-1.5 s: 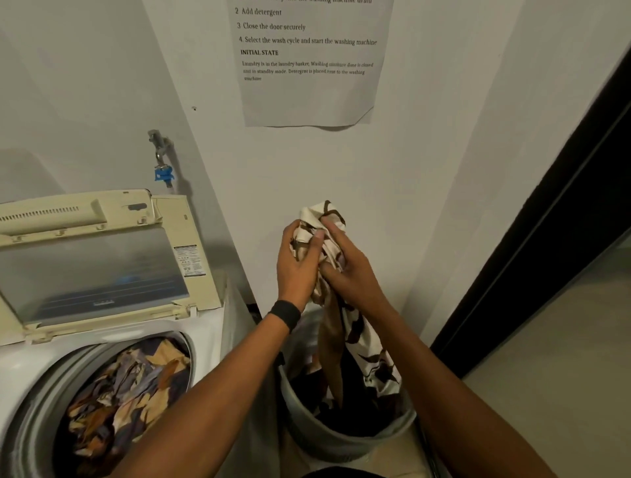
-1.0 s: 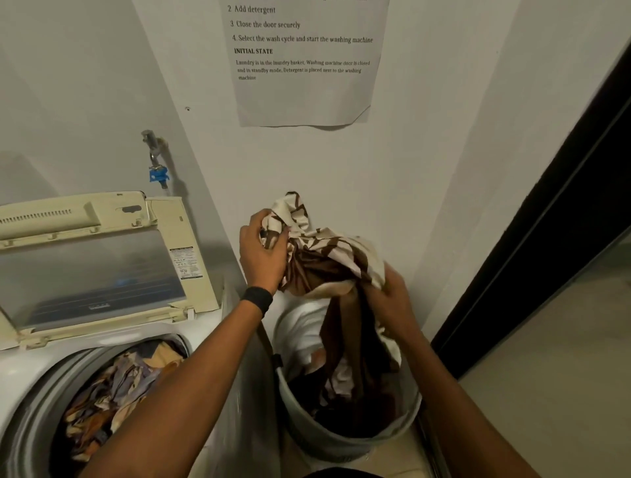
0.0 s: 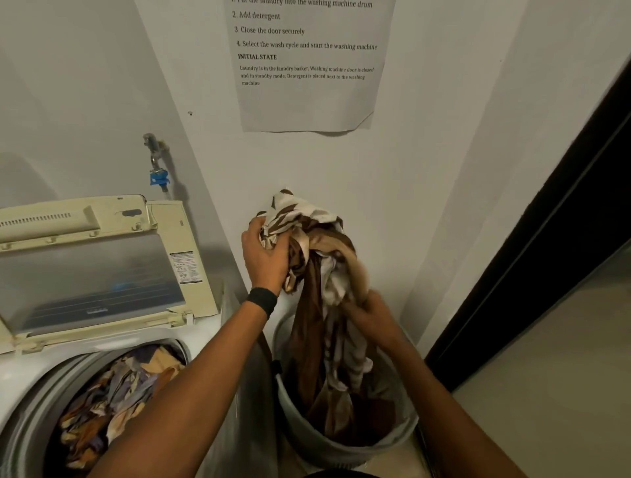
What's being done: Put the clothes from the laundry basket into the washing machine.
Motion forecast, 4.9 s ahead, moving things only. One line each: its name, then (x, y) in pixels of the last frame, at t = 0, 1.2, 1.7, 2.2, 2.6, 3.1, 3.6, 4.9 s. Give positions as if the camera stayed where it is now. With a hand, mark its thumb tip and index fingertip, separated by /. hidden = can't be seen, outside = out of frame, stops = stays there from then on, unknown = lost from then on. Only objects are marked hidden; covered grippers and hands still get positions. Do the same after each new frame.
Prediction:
brown and cream patterned cloth: (320, 281) (339, 288) (340, 289) (326, 288) (333, 284) (323, 267) (355, 272) (122, 391)
left hand: (288, 227)/(278, 221) (285, 253)/(276, 235) (326, 269)/(313, 223) (288, 262)/(282, 239) (323, 279)/(303, 215) (296, 252)/(289, 222) (320, 267)/(317, 230) (72, 403)/(68, 366)
right hand: (341, 299)/(340, 300) (378, 266)/(372, 245) (329, 239)/(327, 233) (347, 310)/(343, 303) (326, 253)/(338, 238) (329, 312)/(346, 273) (355, 230)/(353, 230) (74, 352)/(87, 339)

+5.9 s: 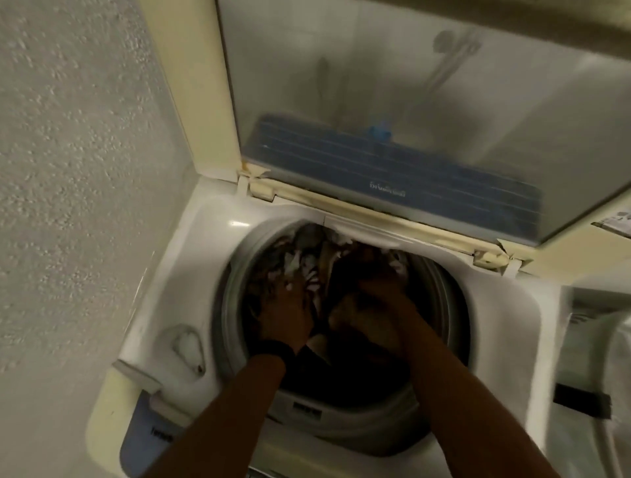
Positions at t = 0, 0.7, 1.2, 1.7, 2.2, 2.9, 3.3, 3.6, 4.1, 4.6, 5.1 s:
orange and white garment: (590, 435) (590, 435) (590, 435) (590, 435) (590, 435) (569, 400) (557, 395) (582, 411) outside outside outside

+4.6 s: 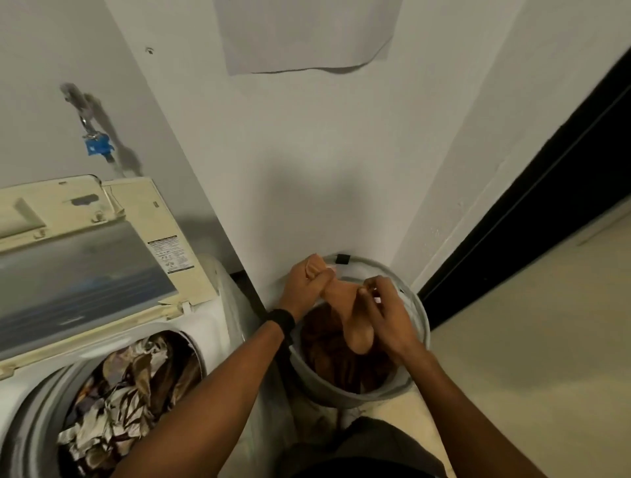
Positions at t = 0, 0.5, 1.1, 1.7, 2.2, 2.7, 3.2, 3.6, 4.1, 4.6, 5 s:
orange and white garment: (347, 333) (338, 338) (340, 336) (349, 338) (352, 334) (350, 340) (362, 319) (347, 339) (347, 326) (355, 290) (339, 321)
left hand: (334, 271)/(323, 279) (341, 273)/(342, 268) (331, 245)/(340, 263) (354, 254)/(365, 259) (343, 233)/(343, 252) (359, 251)/(357, 260) (335, 222)/(339, 237) (367, 242)/(362, 247) (354, 222)/(350, 232) (324, 216)/(322, 219) (347, 229)/(342, 239)
right hand: (363, 288)/(363, 288) (365, 279)/(365, 285) (355, 336)/(352, 337) (366, 249)/(359, 252) (390, 307)/(382, 306) (376, 277)/(384, 273) (430, 252)/(417, 250) (372, 247)/(388, 240) (393, 300)/(389, 302) (395, 174)/(388, 173) (357, 253)/(365, 242)

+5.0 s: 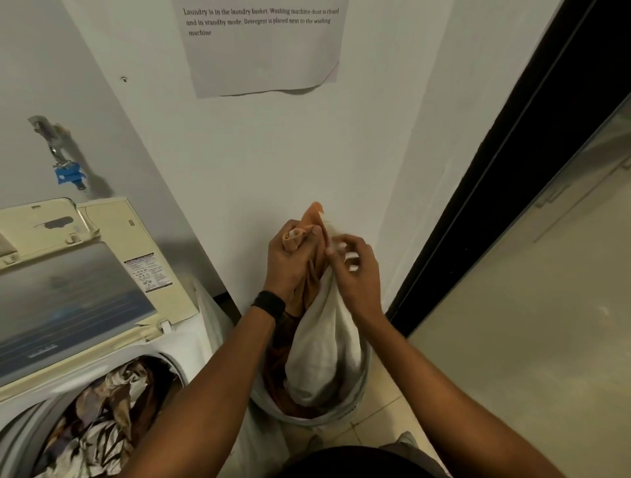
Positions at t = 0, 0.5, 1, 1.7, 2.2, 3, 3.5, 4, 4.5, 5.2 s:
orange and white garment: (315, 315) (313, 320) (320, 307) (313, 320) (307, 312) (310, 311) (307, 310) (320, 313) (308, 312) (321, 297)
left hand: (317, 232)/(313, 241) (329, 235)/(319, 246) (284, 218)/(271, 236) (313, 238)/(315, 233) (301, 226)/(304, 221) (262, 218)/(267, 223) (272, 222)/(269, 234) (285, 234)/(294, 234) (289, 225)/(281, 215) (266, 221)/(263, 213)
right hand: (328, 252)/(334, 242) (326, 283)/(327, 270) (332, 268)/(348, 247) (334, 231)/(336, 235) (337, 293)/(329, 294) (343, 256)/(345, 258) (327, 285)/(333, 309) (328, 231)/(312, 226) (314, 268)/(323, 277) (365, 195)/(349, 195)

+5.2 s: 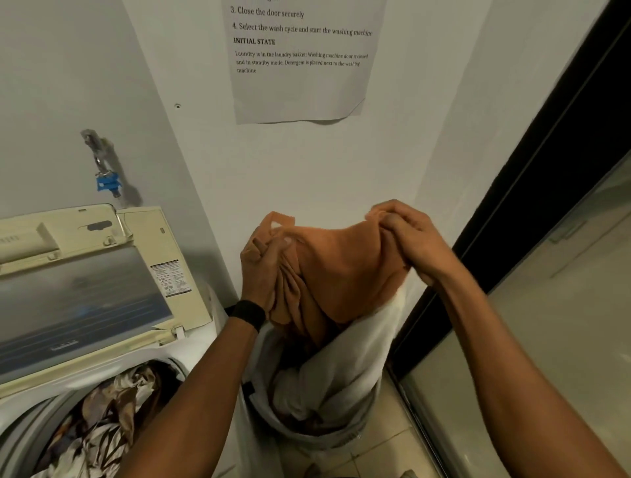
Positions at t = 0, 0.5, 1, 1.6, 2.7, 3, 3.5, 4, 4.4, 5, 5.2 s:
orange and white garment: (333, 313) (320, 327) (324, 317) (319, 318) (313, 313) (312, 311) (341, 295) (325, 312) (341, 306) (333, 323) (327, 321)
left hand: (286, 237)/(284, 230) (315, 248)/(306, 241) (307, 249)/(293, 230) (331, 252)/(318, 228) (305, 234)/(284, 219) (302, 230)/(277, 213) (292, 229)/(279, 223) (305, 224)/(295, 224) (298, 233)/(286, 226) (329, 253)/(323, 231) (312, 244)/(314, 235)
right hand: (382, 219)/(367, 218) (324, 251)/(328, 243) (379, 284)/(370, 293) (306, 223)/(300, 229) (326, 297)/(329, 280) (336, 292)/(328, 289) (353, 203)/(343, 214) (332, 241)/(341, 252) (407, 237)/(399, 245) (325, 220)/(344, 229) (334, 268)/(335, 272)

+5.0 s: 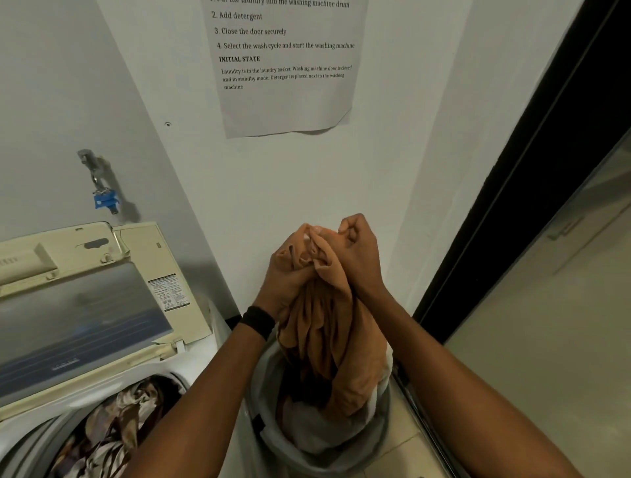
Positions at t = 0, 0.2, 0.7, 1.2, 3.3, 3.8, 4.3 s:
orange and white garment: (330, 330) (324, 329) (331, 310) (319, 324) (317, 263) (329, 277) (342, 292)
left hand: (324, 260)/(317, 239) (306, 253)/(308, 244) (289, 240)/(280, 226) (341, 258)/(313, 220) (324, 206)/(277, 171) unknown
right hand: (318, 228)/(338, 236) (330, 276)/(331, 279) (381, 215)/(375, 216) (318, 220)/(312, 228) (315, 318)/(325, 295) unknown

